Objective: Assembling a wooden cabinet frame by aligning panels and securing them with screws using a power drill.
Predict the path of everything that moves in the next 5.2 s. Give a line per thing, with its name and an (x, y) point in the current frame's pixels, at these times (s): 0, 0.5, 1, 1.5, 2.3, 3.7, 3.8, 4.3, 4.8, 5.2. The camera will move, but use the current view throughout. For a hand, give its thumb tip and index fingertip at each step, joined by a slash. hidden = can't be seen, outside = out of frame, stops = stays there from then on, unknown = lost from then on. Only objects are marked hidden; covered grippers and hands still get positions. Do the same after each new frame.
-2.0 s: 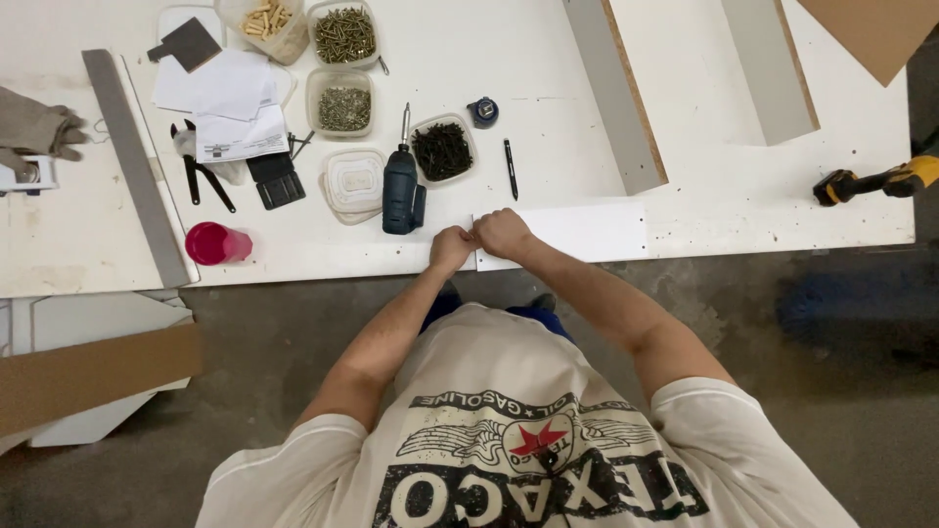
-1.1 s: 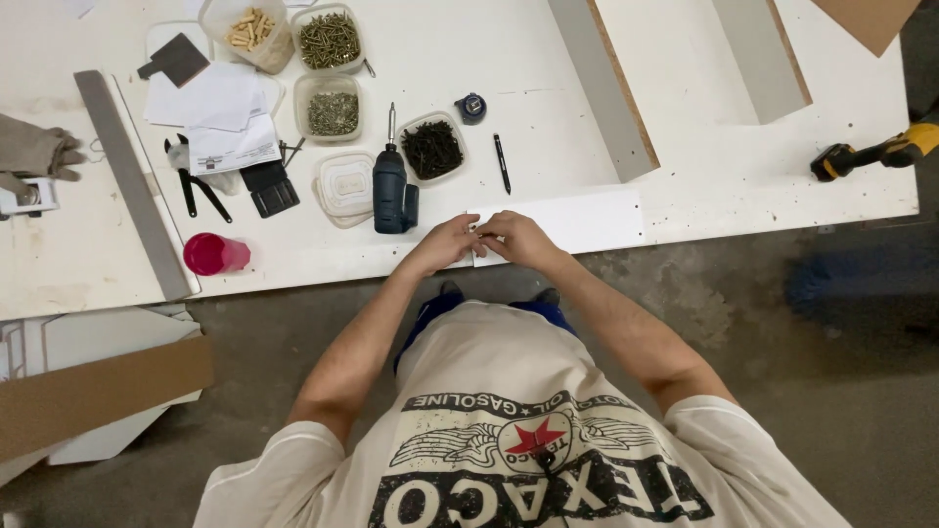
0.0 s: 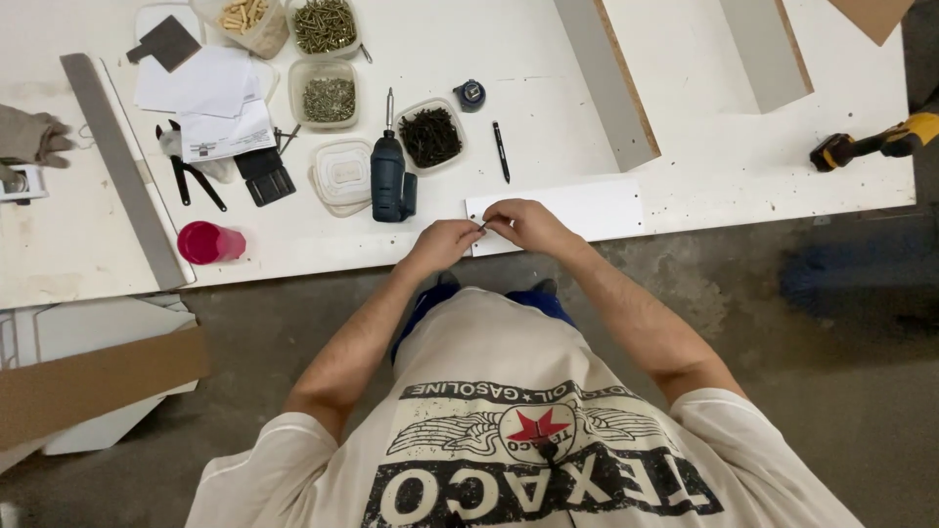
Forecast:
white chipboard panel: (556, 214) (556, 214) (556, 214) (556, 214) (550, 212) (548, 207) (545, 209) (555, 204) (616, 214) (686, 172)
black screw: (483, 226) (472, 236) (468, 235) (518, 218) (601, 189) stops
black screw: hidden hidden hidden hidden (622, 188) (780, 113) stops
black screw: hidden hidden hidden hidden hidden (625, 220) (623, 220) (763, 119) stops
left hand: (478, 233)/(481, 230) (479, 231)/(467, 236) (472, 228)/(464, 232) (502, 173)/(529, 188) (573, 228)/(573, 192) (534, 237)/(522, 188) (531, 243)/(529, 182) (532, 237)/(535, 177) (599, 220)/(596, 212) (686, 180)/(682, 173)
right hand: (491, 226)/(484, 217) (478, 244)/(476, 239) (468, 243)/(476, 234) (508, 221)/(513, 198) (641, 193)/(639, 191) (643, 221)/(645, 220) (640, 219)/(646, 219) (629, 217)/(631, 239) (656, 182)/(666, 209) (731, 146)/(770, 157)

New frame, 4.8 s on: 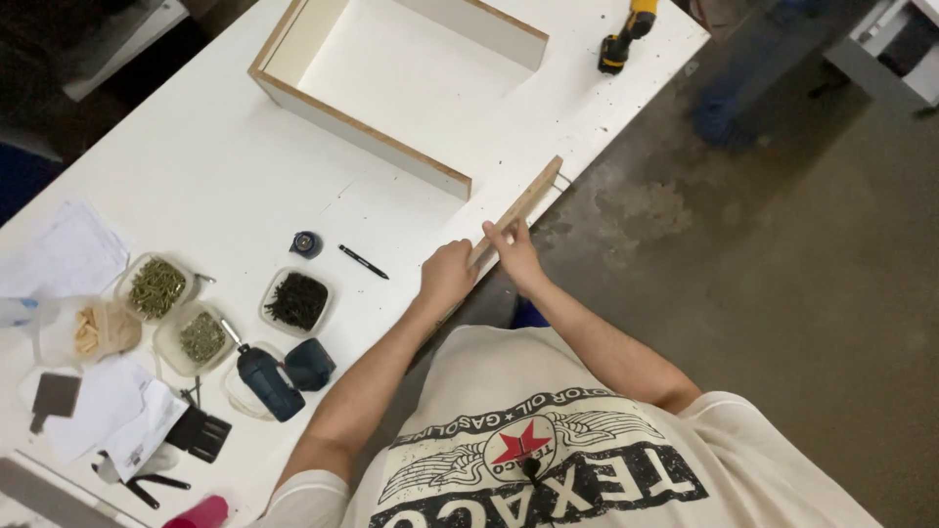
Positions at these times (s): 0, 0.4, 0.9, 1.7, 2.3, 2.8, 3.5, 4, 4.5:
white chipboard panel: (494, 239) (525, 160) (509, 128) (500, 124) (505, 123) (506, 120) stops
three-sided wooden cabinet frame: (403, 76) (403, 76) (403, 76) (401, 44) (410, 35) (412, 34) (416, 32) stops
yellow and black cordless drill: (631, 29) (631, 29) (631, 29) (631, 29) (631, 29) (637, 22) (620, 98) (624, 83) (616, 92)
left hand: (475, 265)/(469, 260) (519, 177)/(513, 173) (507, 145)/(500, 140) (544, 50)/(537, 44) stops
right hand: (480, 218)/(516, 217) (518, 140)/(559, 117) (521, 80)/(542, 81) (512, 76)/(537, 67) (521, 94)/(544, 71) (614, 29)/(621, 34) (594, 101)/(598, 110) (598, 91)/(607, 99) (594, 101)/(596, 108)

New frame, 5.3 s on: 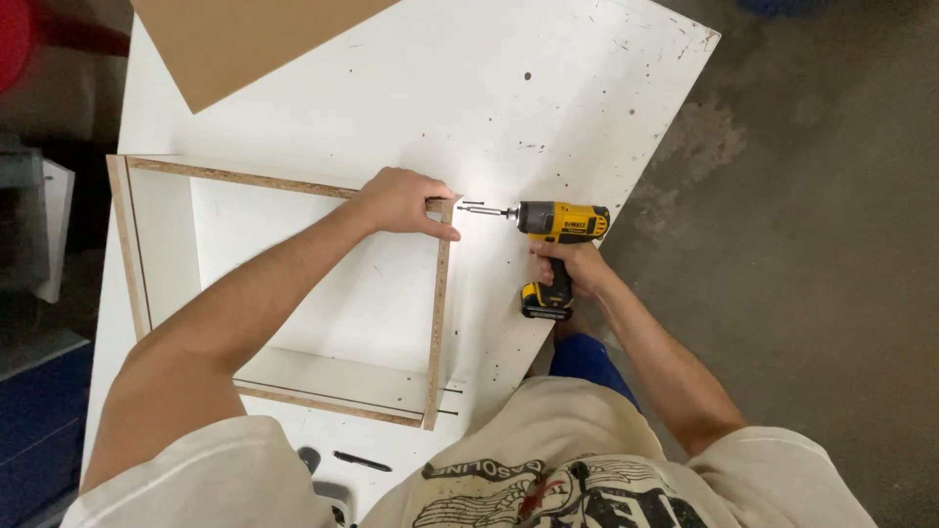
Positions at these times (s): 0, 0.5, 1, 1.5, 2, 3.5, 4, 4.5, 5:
white chipboard panel: (443, 312) (439, 312) (437, 310) (438, 314) (479, 353) stops
three-sided wooden cabinet frame: (276, 289) (275, 288) (272, 286) (275, 290) (328, 305) (331, 306) (330, 301) stops
yellow and black cordless drill: (560, 232) (555, 233) (560, 252) (607, 287) (629, 312) (622, 305) (619, 299) (610, 299) (606, 293)
left hand: (458, 240)/(450, 202) (456, 242)/(449, 203) (450, 240)/(445, 201) (431, 219)/(450, 201) (488, 263)/(505, 249) (486, 258)/(493, 253) stops
right hand: (530, 246)/(539, 253) (526, 246)/(531, 252) (529, 262)/(542, 281) (574, 293)/(582, 310) (595, 311)/(604, 322) (589, 303)/(590, 312) (584, 301)/(590, 311) (576, 302)/(578, 311) (572, 298)/(574, 307)

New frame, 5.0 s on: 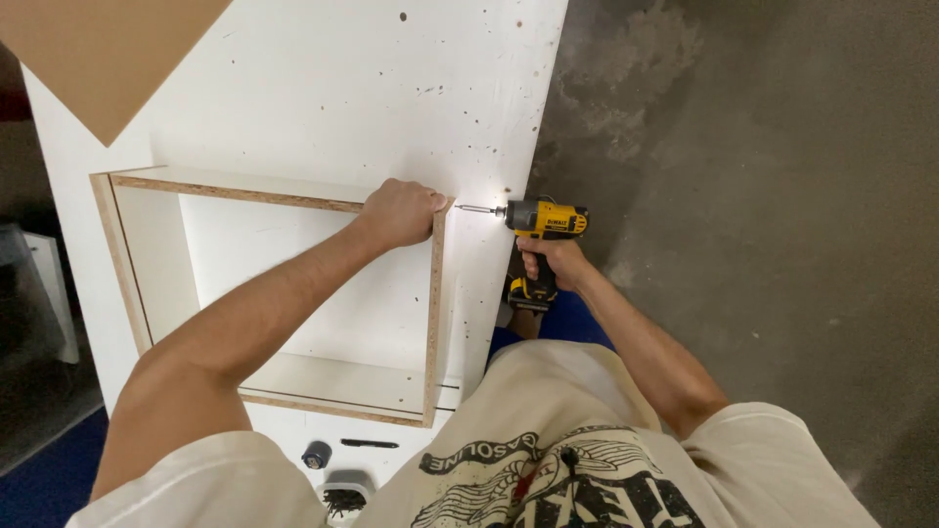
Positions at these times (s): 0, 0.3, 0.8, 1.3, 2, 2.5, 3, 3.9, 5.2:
white chipboard panel: (437, 312) (438, 313) (435, 316) (434, 316) (437, 314) (435, 309) (426, 242) (425, 260) (430, 272)
three-sided wooden cabinet frame: (268, 295) (271, 296) (269, 301) (272, 304) (268, 297) (268, 300) (262, 271) (266, 311) (277, 323)
yellow and black cordless drill: (544, 227) (543, 229) (545, 265) (542, 255) (547, 239) (543, 314) (620, 278) (608, 394) (568, 356)
left hand: (423, 223)/(426, 219) (421, 220)/(430, 216) (420, 227)/(431, 212) (420, 223)/(431, 211) (426, 222)/(429, 215) (418, 212)/(439, 192) (390, 141)/(407, 130) (438, 359)/(454, 321) (447, 349)/(456, 334)
right hand: (516, 242)/(521, 251) (512, 242)/(516, 249) (508, 269)/(525, 302) (505, 260)/(524, 290) (513, 253)/(528, 264) (516, 313)/(528, 323) (587, 281)/(602, 310) (573, 391)/(584, 421) (544, 371)/(539, 365)

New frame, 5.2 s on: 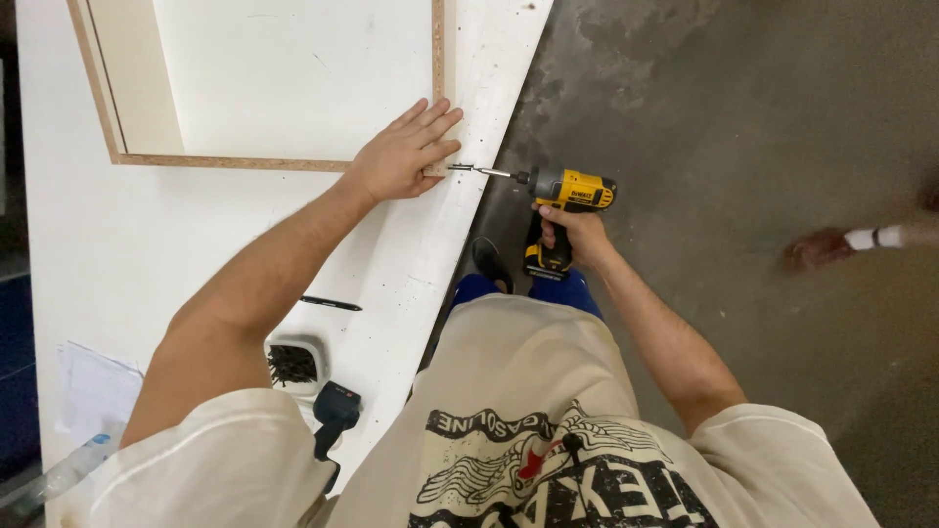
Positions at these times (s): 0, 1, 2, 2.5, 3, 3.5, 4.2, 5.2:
three-sided wooden cabinet frame: (261, 70) (260, 54) (259, 48) (264, 51) (262, 53) (268, 65) stops
yellow and black cordless drill: (569, 198) (561, 188) (556, 185) (550, 181) (544, 201) (560, 221) (537, 208) (542, 181)
left hand: (443, 171)/(456, 147) (442, 172)/(470, 130) (439, 173)/(466, 131) (441, 171)/(470, 132) (442, 173)/(468, 126) (445, 176)/(427, 105) (434, 179)/(410, 168) (435, 186)/(417, 172)
right hand: (541, 211)/(536, 210) (536, 203)/(546, 213) (526, 200)/(540, 211) (522, 201)/(533, 208) (515, 212)/(531, 226) (525, 225)/(537, 249) (504, 213)/(518, 237) (513, 197)/(532, 210)

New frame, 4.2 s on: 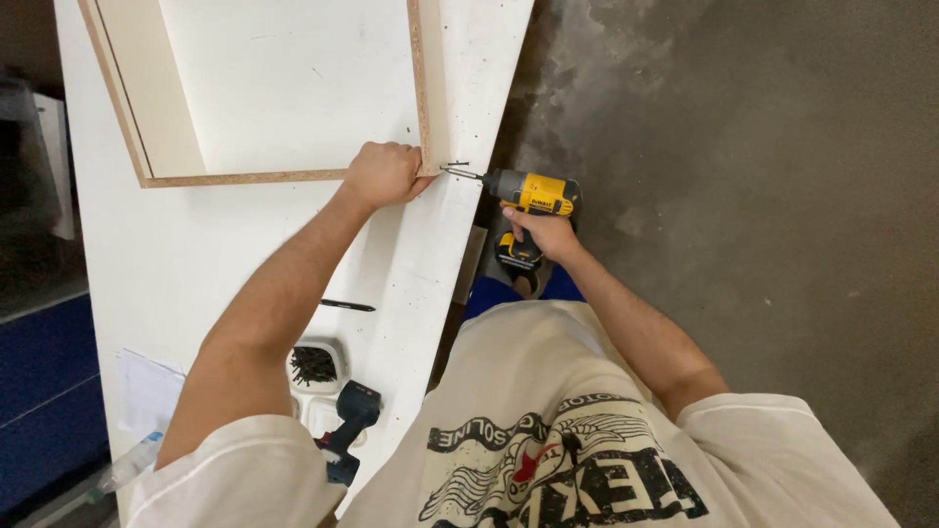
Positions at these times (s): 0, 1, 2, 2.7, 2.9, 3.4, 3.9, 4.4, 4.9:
yellow and black cordless drill: (534, 199) (537, 172) (564, 192) (561, 190) (562, 177) (560, 173) (554, 167) (540, 174) (533, 211)
right hand: (500, 207)/(516, 231) (510, 190)/(529, 202) (530, 198)/(543, 220) (533, 198)/(529, 203) (536, 187)/(538, 195) (534, 183)/(538, 190) (526, 183)/(538, 191) (514, 185)/(523, 195) (503, 219)/(522, 245)

